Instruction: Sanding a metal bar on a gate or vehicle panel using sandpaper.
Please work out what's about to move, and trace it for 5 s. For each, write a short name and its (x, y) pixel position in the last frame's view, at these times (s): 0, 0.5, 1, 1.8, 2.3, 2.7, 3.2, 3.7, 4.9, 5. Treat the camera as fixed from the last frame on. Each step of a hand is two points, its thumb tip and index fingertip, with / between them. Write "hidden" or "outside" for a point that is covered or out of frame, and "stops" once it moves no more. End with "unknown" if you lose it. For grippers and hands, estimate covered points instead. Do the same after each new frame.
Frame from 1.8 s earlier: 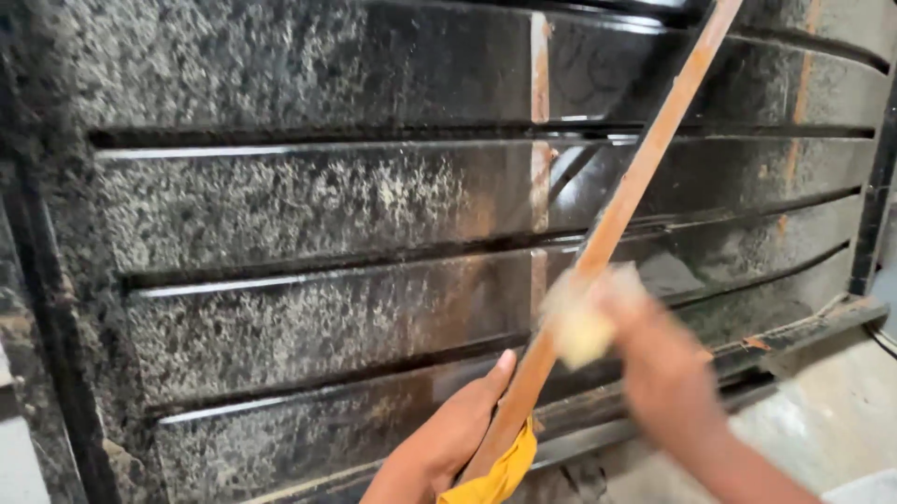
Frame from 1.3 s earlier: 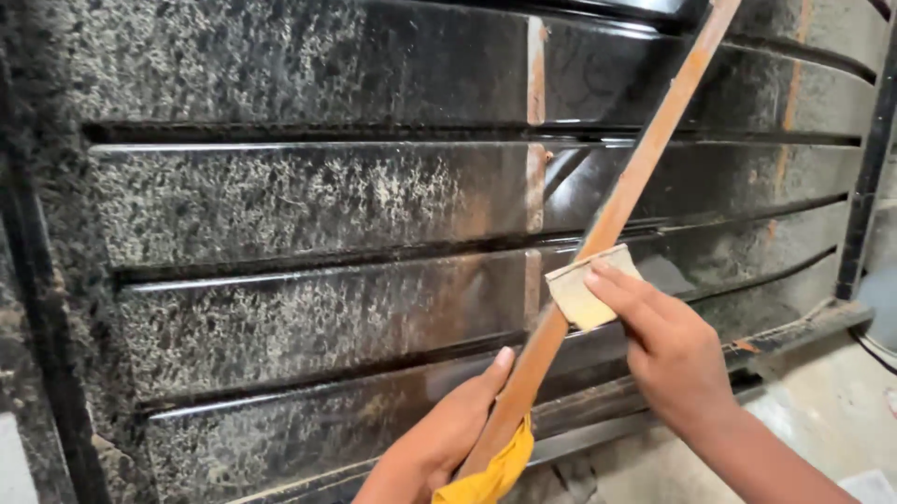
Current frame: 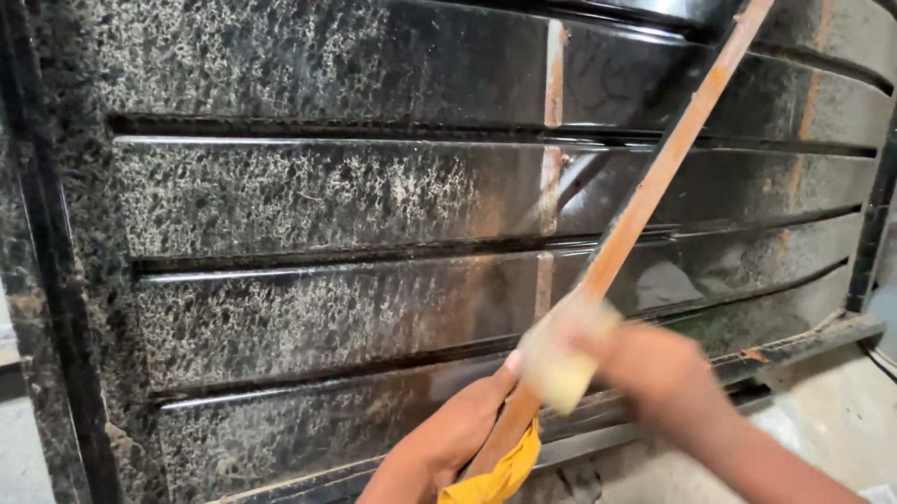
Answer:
folded yellow sandpaper: (566, 353) (544, 401) (540, 421) (625, 436) (597, 458) (588, 420) (543, 396) (582, 321) (592, 318) (597, 312)
long rusty metal bar: (622, 238) (621, 247) (633, 243) (641, 236) (629, 238) (626, 237) (628, 235) (636, 235) stops
yellow cloth: (505, 473) (512, 486) (521, 487) (523, 469) (515, 468) stops
right hand: (615, 377)/(573, 340) (618, 376)/(568, 345) (613, 394)/(571, 352) (655, 455)/(637, 409) (629, 462)/(622, 430) (607, 429)/(633, 377) (564, 392)/(580, 361) (580, 337)/(599, 326) (588, 333)/(606, 330) (597, 328)/(607, 316)

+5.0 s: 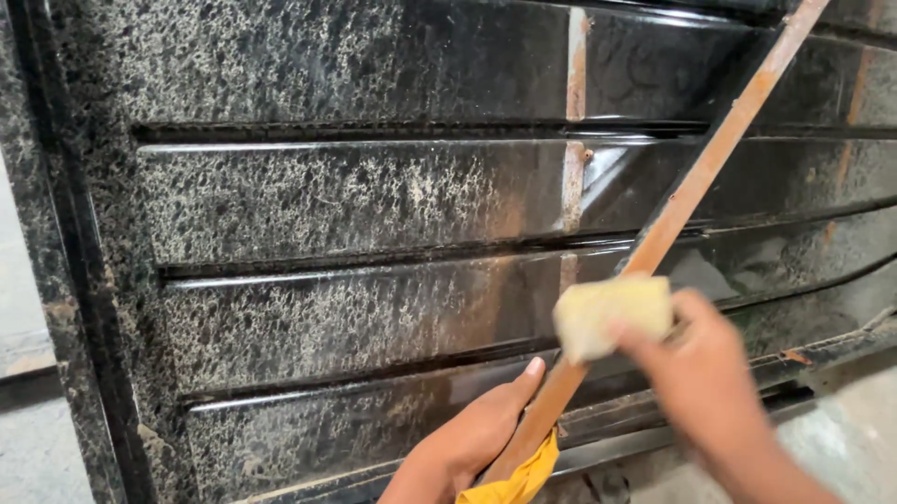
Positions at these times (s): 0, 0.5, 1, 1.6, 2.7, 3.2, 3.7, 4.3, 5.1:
folded yellow sandpaper: (611, 316) (577, 355) (601, 337) (582, 376) (578, 374) (566, 408) (667, 306) (755, 363) (562, 432)
long rusty metal bar: (656, 244) (647, 252) (657, 253) (665, 256) (669, 257) (676, 253) (687, 248) (688, 244) (680, 232)
yellow cloth: (521, 477) (516, 479) (521, 479) (529, 479) (534, 482) (540, 485) (544, 480) (552, 477) (520, 480)
left hand: (537, 365)/(557, 419) (541, 382)/(558, 417) (538, 372)/(559, 429) (539, 372)/(565, 425) (542, 377)/(570, 416) (544, 367)/(578, 417) (548, 376)/(566, 435) (545, 376)/(562, 429) (535, 378)/(567, 416)
right hand: (611, 333)/(622, 321) (596, 363)/(619, 355) (618, 348)/(638, 340) (592, 384)/(609, 373) (586, 384)/(608, 370) (574, 422)/(592, 401) (668, 314)/(669, 305) (762, 366)/(795, 346) (567, 461)/(547, 443)

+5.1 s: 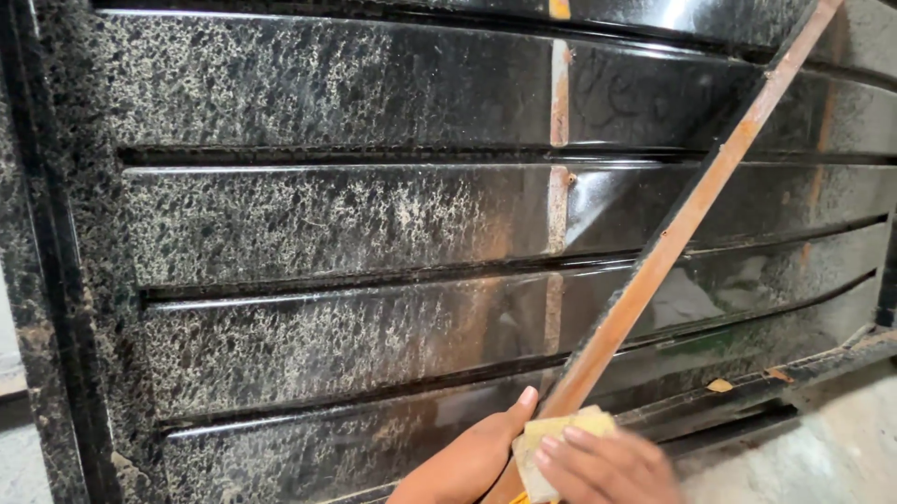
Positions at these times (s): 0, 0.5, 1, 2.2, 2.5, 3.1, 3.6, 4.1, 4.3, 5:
folded yellow sandpaper: (561, 448) (589, 415) (662, 343) (662, 343) (652, 398) (652, 392) (673, 377) (640, 365) (645, 363) (633, 347)
long rusty metal bar: (667, 249) (673, 251) (674, 246) (668, 254) (669, 256) (665, 261) (665, 259) (663, 265) (662, 266) (651, 272)
yellow cloth: (520, 498) (540, 497) (542, 488) (534, 490) (537, 492) (537, 493) (539, 492) (541, 495) (543, 495) (522, 503)
left hand: (533, 395)/(565, 433) (539, 395)/(572, 428) (532, 391)/(556, 433) (528, 395)/(543, 454) (531, 395)/(548, 449) (532, 393)/(550, 455) stops
right hand: (566, 478)/(546, 460) (580, 446)/(560, 405) (574, 468)/(564, 456) (628, 397)/(666, 364) (603, 417)/(645, 382) (622, 406)/(673, 377) (683, 356)/(656, 369) (649, 365)/(621, 346) (649, 364)/(621, 347) (669, 384)/(633, 326)

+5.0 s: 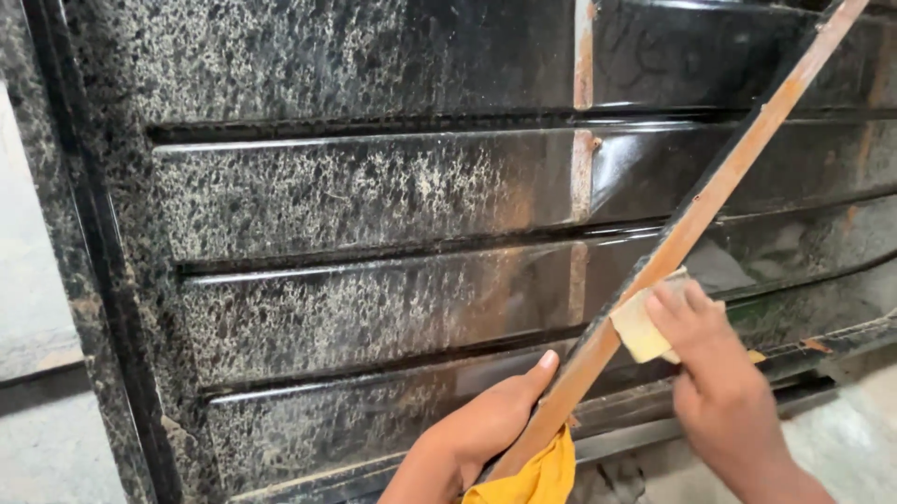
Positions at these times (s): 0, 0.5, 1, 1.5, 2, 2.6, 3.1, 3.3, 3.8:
folded yellow sandpaper: (649, 319) (590, 406) (634, 339) (609, 394) (614, 379) (621, 326) (576, 357) (598, 321) (588, 317)
long rusty metal bar: (678, 241) (690, 241) (693, 236) (691, 242) (691, 241) (664, 235) (630, 230) (628, 234) (620, 223)
yellow cloth: (535, 476) (541, 476) (543, 471) (545, 475) (549, 474) (548, 469) (530, 463) (525, 468) (499, 468)
left hand: (551, 362)/(572, 429) (548, 366)/(582, 414) (551, 365)/(572, 424) (553, 368)/(583, 416) (556, 368)/(578, 420) (548, 360)/(571, 419) (533, 348)/(575, 390) (533, 343)/(570, 392) (518, 338)/(545, 386)
right hand: (694, 360)/(656, 299) (635, 424)/(586, 380) (684, 378)/(644, 311) (661, 411)/(608, 370) (665, 392)/(624, 349) (651, 384)/(619, 314) (585, 394)/(578, 341) (621, 347)/(597, 303) (616, 341)/(590, 293)

